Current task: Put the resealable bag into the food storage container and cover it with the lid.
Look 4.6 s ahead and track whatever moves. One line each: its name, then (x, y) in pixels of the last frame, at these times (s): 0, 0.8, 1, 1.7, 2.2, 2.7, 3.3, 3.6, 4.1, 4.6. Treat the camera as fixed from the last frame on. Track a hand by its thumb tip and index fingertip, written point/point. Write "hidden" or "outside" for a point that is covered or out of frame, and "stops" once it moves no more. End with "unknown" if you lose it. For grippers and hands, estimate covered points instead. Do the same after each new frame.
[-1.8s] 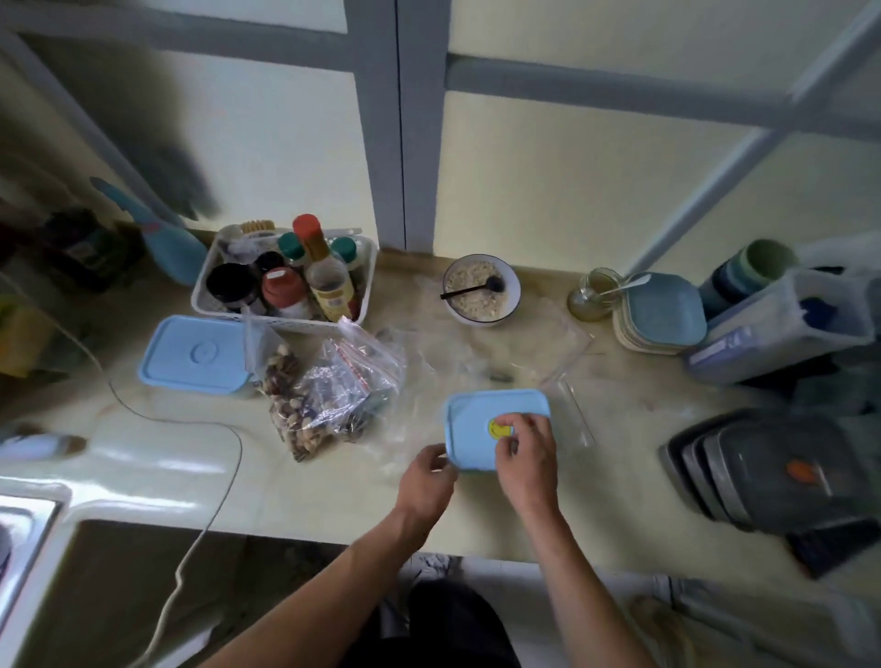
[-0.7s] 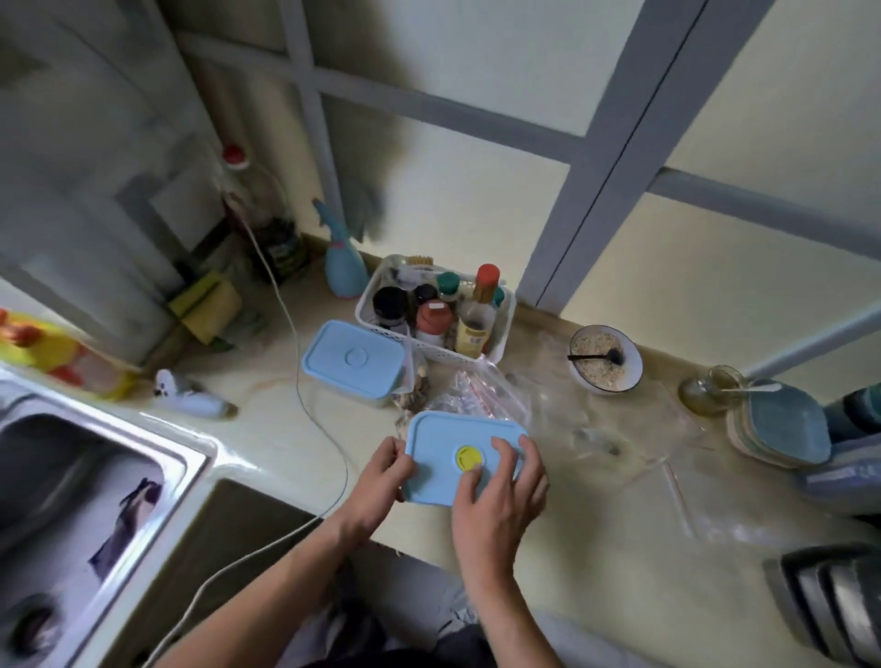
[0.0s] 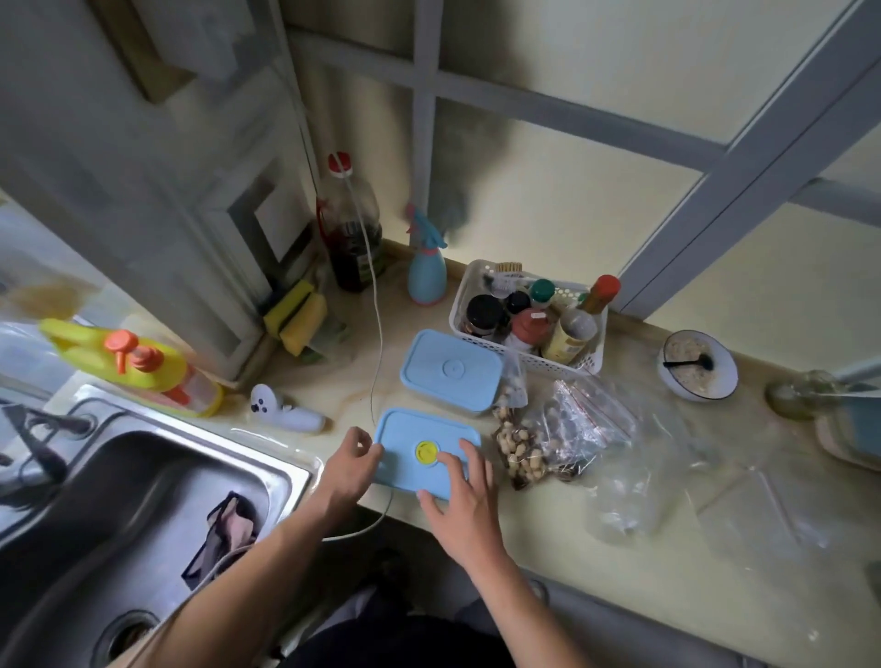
blue lid with yellow valve: (427, 452) (436, 449) (445, 451) (450, 461) (452, 460) (492, 409) (578, 455) (562, 489) stops
clear plastic food container: (427, 464) (437, 461) (446, 462) (448, 471) (448, 470) (442, 460) stops
resealable bag of nuts: (507, 399) (507, 399) (507, 399) (507, 399) (507, 399) (507, 399) (507, 399) (541, 403) (529, 383) (456, 446)
left hand: (378, 446)/(370, 451) (433, 491)/(458, 409) (448, 471)/(435, 398) (377, 469)/(403, 435) (391, 487)/(404, 431) (395, 452)/(395, 426) (499, 400)/(497, 376) (542, 411)/(549, 380) (515, 359)/(503, 346) (452, 402)/(453, 406)
right hand: (428, 493)/(441, 464) (461, 504)/(453, 455) (479, 516)/(459, 467) (419, 476)/(423, 438) (413, 499)/(422, 441) (498, 424)/(494, 416) (619, 433)/(617, 419) (566, 406)/(563, 400) (549, 375)/(552, 374) (464, 401)/(471, 410)

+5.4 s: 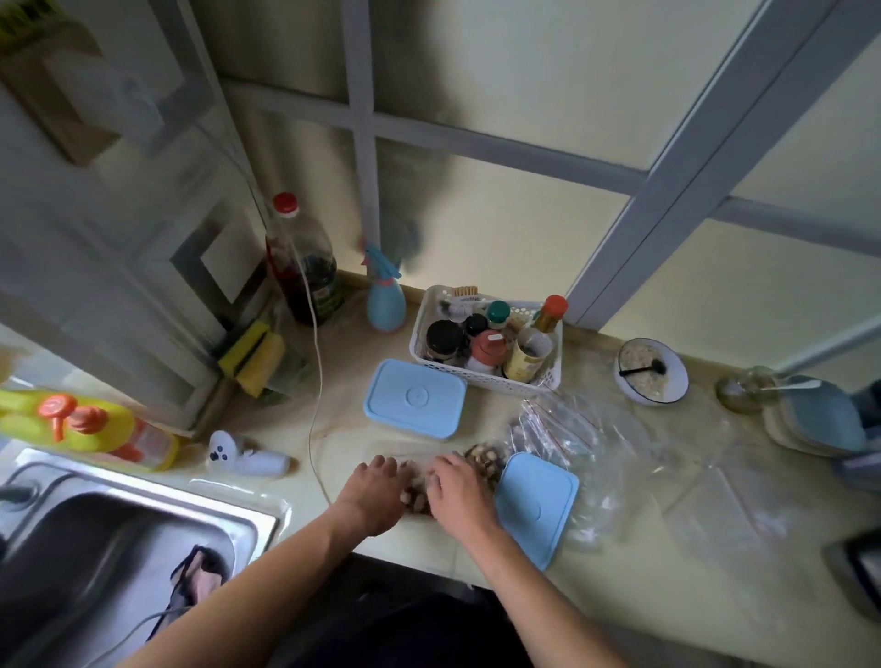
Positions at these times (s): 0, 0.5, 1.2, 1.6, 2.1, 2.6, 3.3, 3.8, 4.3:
blue lid with yellow valve: (530, 507) (525, 524) (405, 462) (412, 489) (412, 482) (413, 482) (412, 484) (416, 484) (415, 379)
clear plastic food container: (410, 485) (421, 484) (400, 499) (413, 502) (414, 494) (414, 491) (413, 494) (417, 495) (414, 398)
resealable bag of nuts: (414, 492) (417, 495) (407, 509) hidden hidden hidden hidden hidden hidden
left hand: (400, 501)/(408, 463) (391, 518)/(405, 476) (354, 431)/(359, 438) (371, 479)/(358, 471) (379, 468)/(361, 439) (430, 492)/(370, 434) (433, 488)/(371, 433) (434, 499)/(364, 480) (409, 424)/(376, 366)
right hand: (437, 478)/(428, 471) (523, 484)/(520, 460) (461, 502)/(442, 496) (461, 492)/(457, 467) (461, 463)/(468, 460) (431, 456)/(457, 459) (430, 460)/(458, 459) (444, 463)/(472, 460) (438, 411)/(457, 388)

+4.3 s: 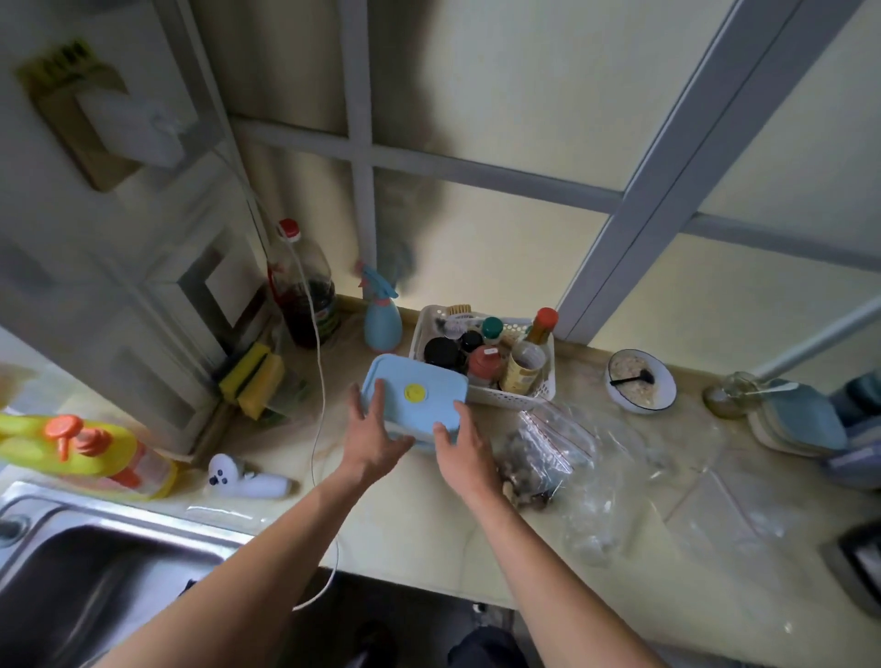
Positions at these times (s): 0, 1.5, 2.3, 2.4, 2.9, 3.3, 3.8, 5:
translucent grey lid with orange valve: hidden outside outside outside (753, 510) (682, 544) (566, 528) (421, 516)
stainless steel food container: hidden outside outside outside (716, 518) (663, 552) (553, 535) (415, 527)
stack of steel containers with grey lids: (856, 565) (856, 565) outside outside (733, 543) (664, 575) (671, 545) (671, 545)
left hand: (412, 437)/(376, 381) outside/(873, 572) outside outside/(872, 551) (721, 483)/(714, 497) (643, 510)/(640, 533) (503, 493)/(511, 530) (362, 541)/(365, 559)
right hand: (439, 422)/(457, 400) outside outside outside (792, 472)/(754, 501) (763, 509)/(712, 528) (624, 490)/(613, 513) (393, 574)/(394, 523)

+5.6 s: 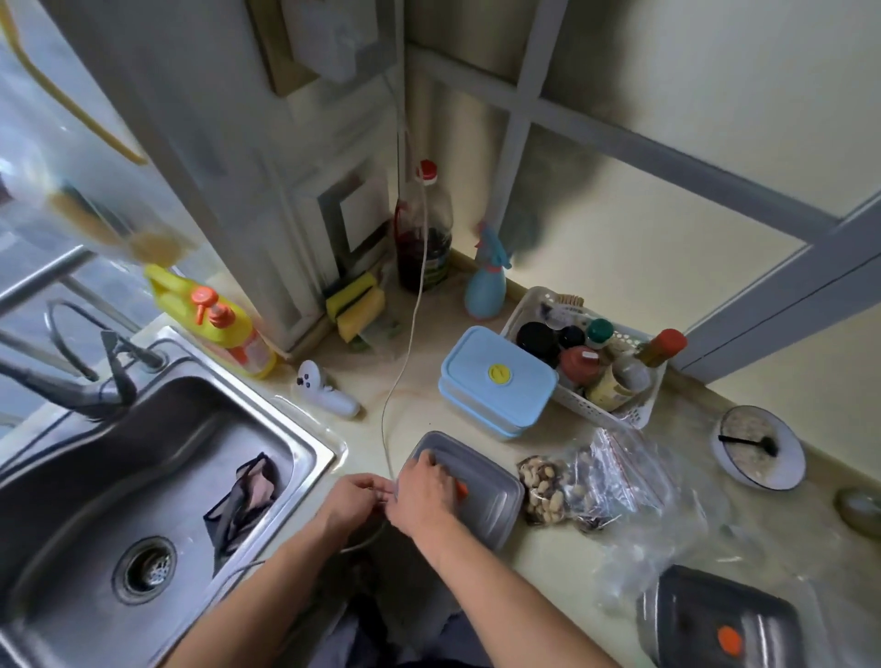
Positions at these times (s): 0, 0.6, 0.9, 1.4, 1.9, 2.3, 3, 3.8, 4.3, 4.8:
resealable bag of nuts: (562, 488) (562, 488) (562, 488) (562, 488) (562, 488) (562, 488) (557, 486) (559, 493) (455, 497) (448, 489)
translucent grey lid with orange valve: (460, 490) (455, 489) (457, 492) (457, 492) (507, 483) (663, 488) (694, 503) stops
left hand: (373, 510)/(392, 503) (425, 511)/(432, 444) (430, 532)/(478, 452) (430, 531)/(472, 439) (498, 524)/(505, 439) (528, 490)/(529, 461) (572, 473)/(543, 436) (544, 454)/(529, 467) (431, 465)/(414, 451) (443, 489)/(453, 454)
right hand: (393, 495)/(423, 459) (457, 488)/(499, 479) (465, 489)/(525, 486) (462, 491)/(530, 483) (562, 453)/(554, 462) (750, 490)/(733, 500) (713, 530)/(733, 524) (613, 464)/(573, 491) (490, 486)/(484, 485) (452, 501)/(468, 472)

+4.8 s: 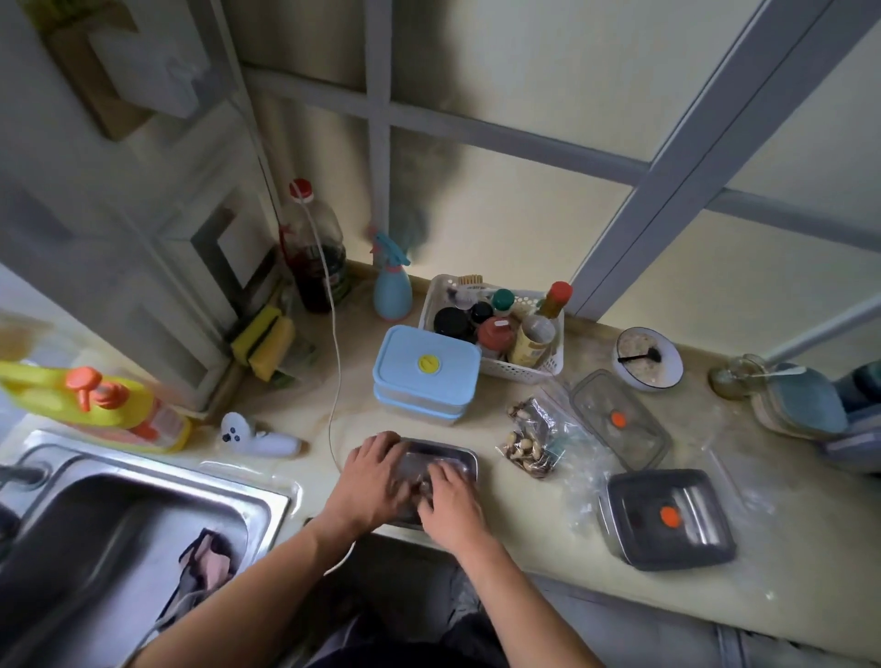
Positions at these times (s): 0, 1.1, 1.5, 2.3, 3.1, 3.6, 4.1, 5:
resealable bag of nuts: (414, 486) (437, 489) (440, 486) (438, 488) (421, 494) stops
translucent grey lid with orange valve: (619, 420) (619, 420) (615, 416) (591, 403) (428, 499) (419, 480) stops
left hand: (410, 488)/(409, 452) (429, 496)/(415, 461) (433, 481)/(420, 475) (435, 463)/(413, 466) (375, 470)/(381, 468) (370, 463)/(360, 453) (391, 447)/(375, 445) (376, 432)/(383, 451)
right hand: (422, 496)/(428, 464) (572, 432)/(594, 405) (587, 414)/(590, 397) (580, 419)/(576, 388) (455, 506)/(479, 469) (449, 477)/(466, 445) (435, 457)/(457, 437) (451, 452)/(452, 453)

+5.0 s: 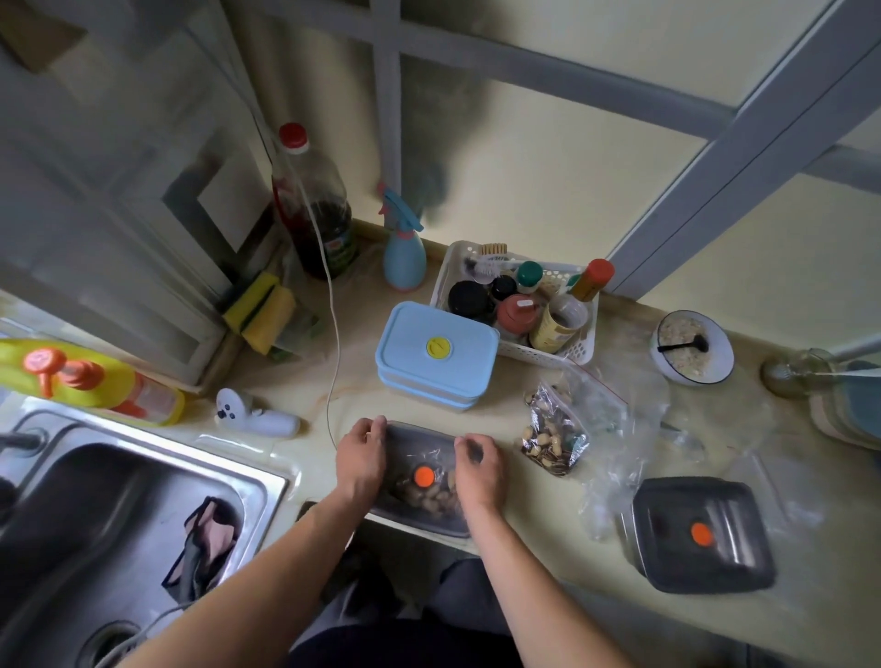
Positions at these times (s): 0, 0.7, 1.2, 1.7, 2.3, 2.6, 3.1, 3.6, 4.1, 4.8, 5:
resealable bag of nuts: (423, 489) (423, 489) (423, 489) (423, 489) (423, 489) (435, 491) (426, 466) (417, 450) stops
resealable bag of nuts: (557, 430) (557, 430) (557, 430) (557, 430) (557, 430) (557, 430) (557, 430) (557, 430) (552, 428) (557, 415) (544, 415)
translucent grey lid with orange valve: (424, 477) (425, 478) (426, 478) (426, 480) (427, 477) (431, 479) (422, 452) (410, 440) stops
stainless steel food container: (423, 485) (424, 486) (425, 487) (425, 487) (428, 485) (431, 487) (422, 460) (409, 448) stops
left hand: (379, 418)/(385, 438) (385, 421)/(388, 431) (407, 431)/(388, 434) (408, 438)/(393, 443) (401, 429)/(384, 432) (376, 449)/(375, 466) (361, 435)/(364, 445) (378, 448)/(362, 431) (525, 475)/(521, 442) (535, 440)/(520, 422) (543, 439)/(536, 407)
right hand: (460, 442)/(461, 442) (453, 441)/(469, 451) (454, 442)/(473, 449) (449, 449)/(468, 450) (462, 445)/(477, 445) (481, 477)/(485, 488) (487, 445)/(483, 463) (468, 450)/(462, 451) (570, 422)/(591, 405) (602, 395)/(607, 401) (600, 399)/(599, 404)

